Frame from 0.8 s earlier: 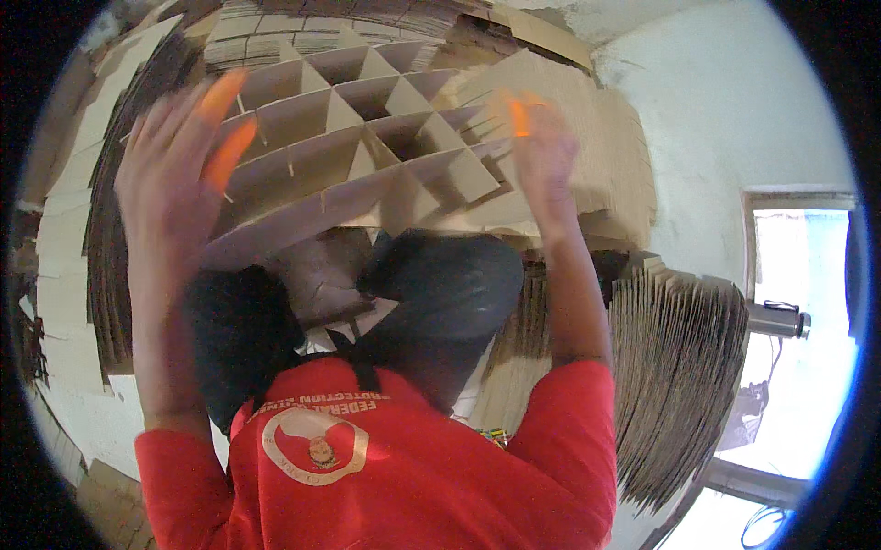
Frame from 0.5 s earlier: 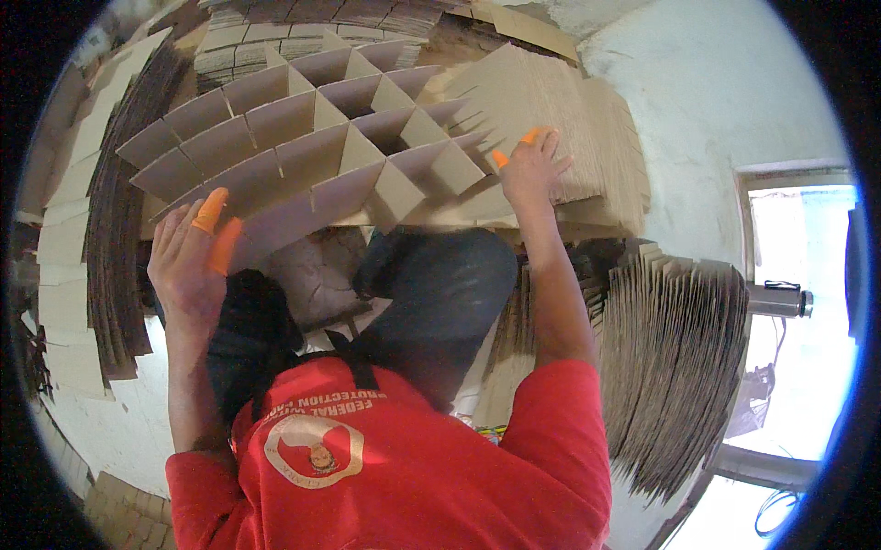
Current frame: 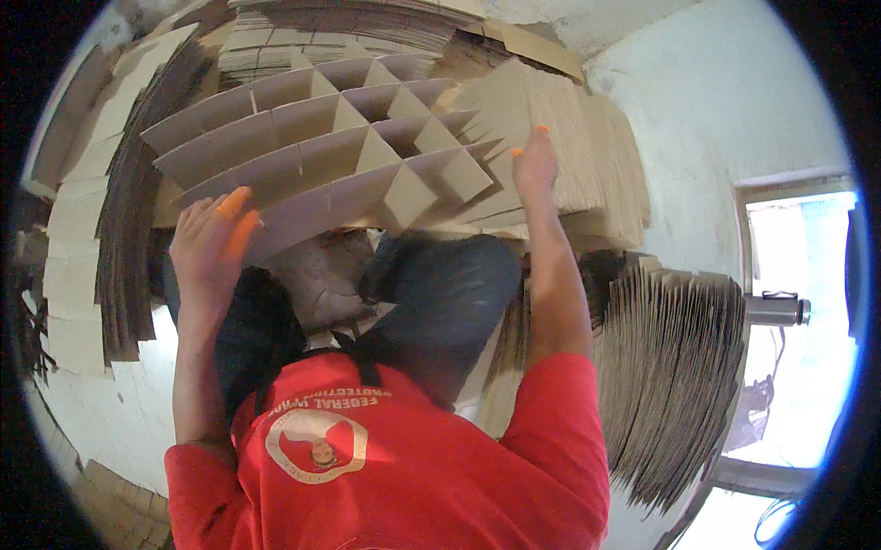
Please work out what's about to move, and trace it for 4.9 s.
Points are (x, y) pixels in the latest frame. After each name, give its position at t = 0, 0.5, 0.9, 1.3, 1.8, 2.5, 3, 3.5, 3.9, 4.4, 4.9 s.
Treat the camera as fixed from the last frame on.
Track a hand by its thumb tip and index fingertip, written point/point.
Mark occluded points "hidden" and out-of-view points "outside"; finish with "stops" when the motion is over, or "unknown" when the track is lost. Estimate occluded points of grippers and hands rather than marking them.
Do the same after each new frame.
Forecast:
cardboard divider grid: (330, 148) (302, 154) (270, 163) (250, 167) (243, 167) (237, 170) (239, 164) (275, 151) (274, 150) (269, 156) (217, 179)
slotted cardboard sheet: (502, 137) (518, 96) (485, 69) (314, 132) (298, 129) (258, 153) (276, 158) (277, 151) (280, 149) (277, 148) hidden
slotted cardboard sheet: hidden (425, 92) (408, 119) (408, 119) (408, 119) (408, 119) (408, 119) (408, 119) (425, 128) (454, 119) (287, 129)
left hand: (252, 220)/(244, 190) (267, 222)/(258, 193) (269, 217)/(253, 182) (296, 218)/(292, 193) (288, 215)/(293, 201) (299, 210)/(299, 200) (296, 210)/(299, 193) (294, 199)/(295, 186) (265, 212)/(258, 183) (256, 217)/(242, 191) (228, 233)/(222, 216)
right hand: (523, 147)/(536, 131) (602, 92)/(610, 84) (570, 84)/(571, 77) (434, 74)/(438, 10) (401, 73)/(397, 19) (346, 113)/(325, 72) (320, 124)/(313, 102) (346, 197)/(316, 162) (481, 111)/(498, 93) (529, 110)/(521, 109) (364, 50)/outside

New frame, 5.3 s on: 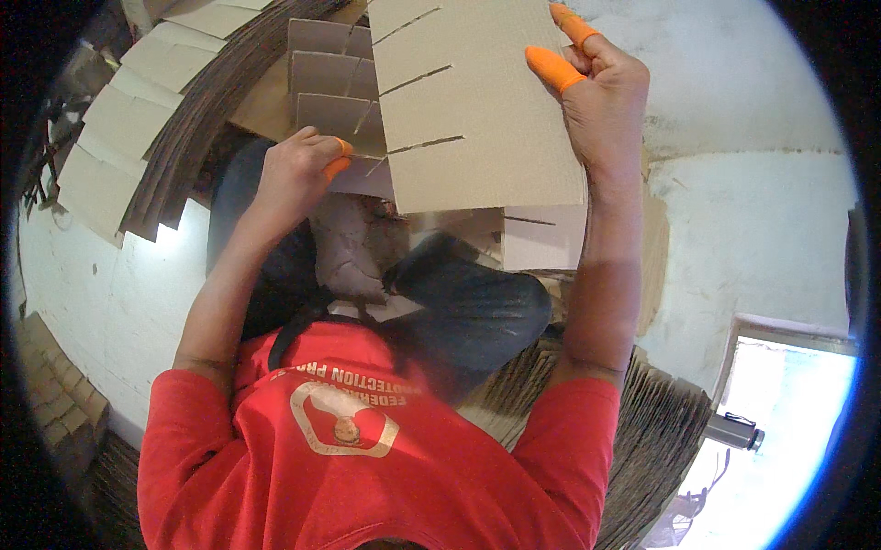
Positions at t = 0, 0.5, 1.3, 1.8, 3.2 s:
cardboard divider grid: (347, 107) (341, 106) (345, 95) (395, 107) (481, 135)
slotted cardboard sheet: (475, 96) (443, 101) (401, 105) (379, 98) hidden
slotted cardboard sheet: (541, 236) (541, 236) (541, 236) (541, 236) (645, 238)
left hand: (343, 163)/(343, 151) (347, 156)/(349, 146) (358, 157)/(360, 146) (360, 155)/(365, 139) (430, 53)/(446, 42)
right hand: (542, 46)/(561, 16) (474, 53)/(494, 27) (407, 70)/(426, 57) (382, 110)/(387, 99) (680, 252)/(676, 263)

